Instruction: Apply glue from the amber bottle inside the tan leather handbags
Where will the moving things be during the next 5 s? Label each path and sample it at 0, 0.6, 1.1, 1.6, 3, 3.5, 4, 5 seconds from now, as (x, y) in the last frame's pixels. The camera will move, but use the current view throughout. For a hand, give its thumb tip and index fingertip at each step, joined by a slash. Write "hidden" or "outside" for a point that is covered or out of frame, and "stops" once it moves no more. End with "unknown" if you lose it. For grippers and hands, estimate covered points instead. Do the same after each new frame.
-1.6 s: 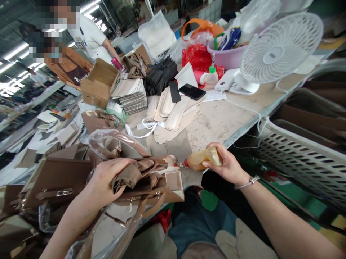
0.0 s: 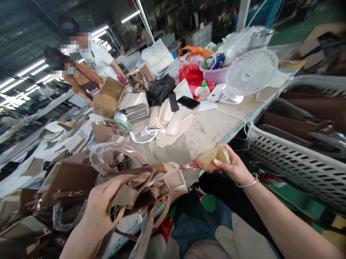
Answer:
amber glue bottle with red nozzle: (211, 159) (215, 177) (201, 161) (190, 154) (255, 155) (238, 213) (168, 212) (203, 196)
tan leather handbag: (149, 189) (145, 192) (143, 195) (147, 179) hidden hidden hidden (158, 187)
right hand: (214, 160)/(217, 150) (220, 181)/(223, 167) (201, 164)/(208, 153) (192, 157)/(196, 147) (260, 157)/(250, 148) (248, 218)/(225, 204) (179, 209)/(165, 205) (209, 195)/(195, 196)

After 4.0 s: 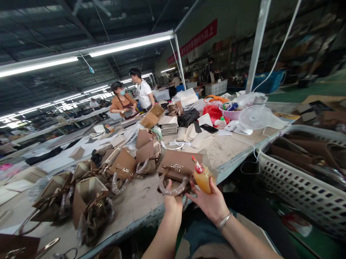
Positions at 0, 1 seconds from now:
amber glue bottle with red nozzle: (203, 178) (222, 181)
right hand: (210, 175)/(201, 174) (227, 180)/(216, 181)

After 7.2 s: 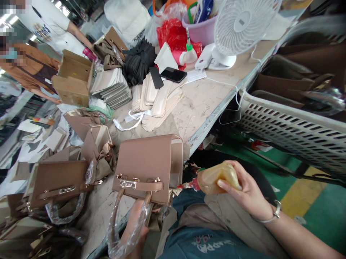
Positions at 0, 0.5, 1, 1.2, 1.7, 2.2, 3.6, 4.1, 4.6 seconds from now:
amber glue bottle with red nozzle: (217, 178) (210, 157) (210, 154) (212, 164) (211, 155) (215, 158) (241, 170) hidden hidden
tan leather handbag: hidden hidden (141, 171) (140, 169) (143, 162) (148, 154) (131, 175) hidden hidden
right hand: (218, 178)/(221, 167) (211, 158)/(217, 151) (211, 156)/(218, 148) (213, 162)/(217, 156) (213, 154)/(218, 151) (216, 157)/(222, 154) (242, 174)/(224, 161) unknown

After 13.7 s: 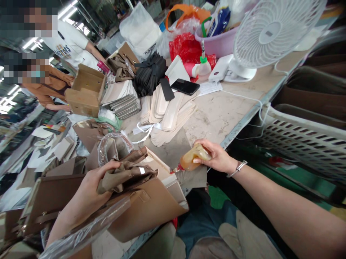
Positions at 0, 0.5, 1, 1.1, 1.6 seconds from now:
amber glue bottle with red nozzle: (193, 158) (192, 157) (192, 152) stops
tan leather handbag: (143, 196) (144, 195) (140, 187) (139, 188) (143, 189)
left hand: (108, 186)/(120, 167) (108, 182)/(119, 166) (122, 190)/(119, 179) (125, 189)/(122, 177) (120, 190)/(119, 183)
right hand: (193, 162)/(194, 149) (191, 160)/(191, 148) (192, 154)/(195, 142) (191, 153)/(194, 141) (190, 155)/(192, 144)

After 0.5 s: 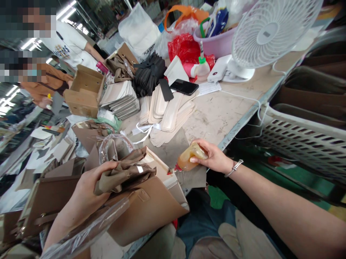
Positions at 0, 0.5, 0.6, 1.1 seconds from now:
tan leather handbag: (143, 196) (139, 188) (138, 189) (142, 190)
left hand: (106, 183)/(117, 167) (120, 191)/(117, 180) (124, 190)/(121, 177) (119, 191)/(118, 184)
right hand: (190, 161)/(190, 148) (191, 154)/(194, 142) (190, 153)/(193, 142) (189, 155)/(191, 144)

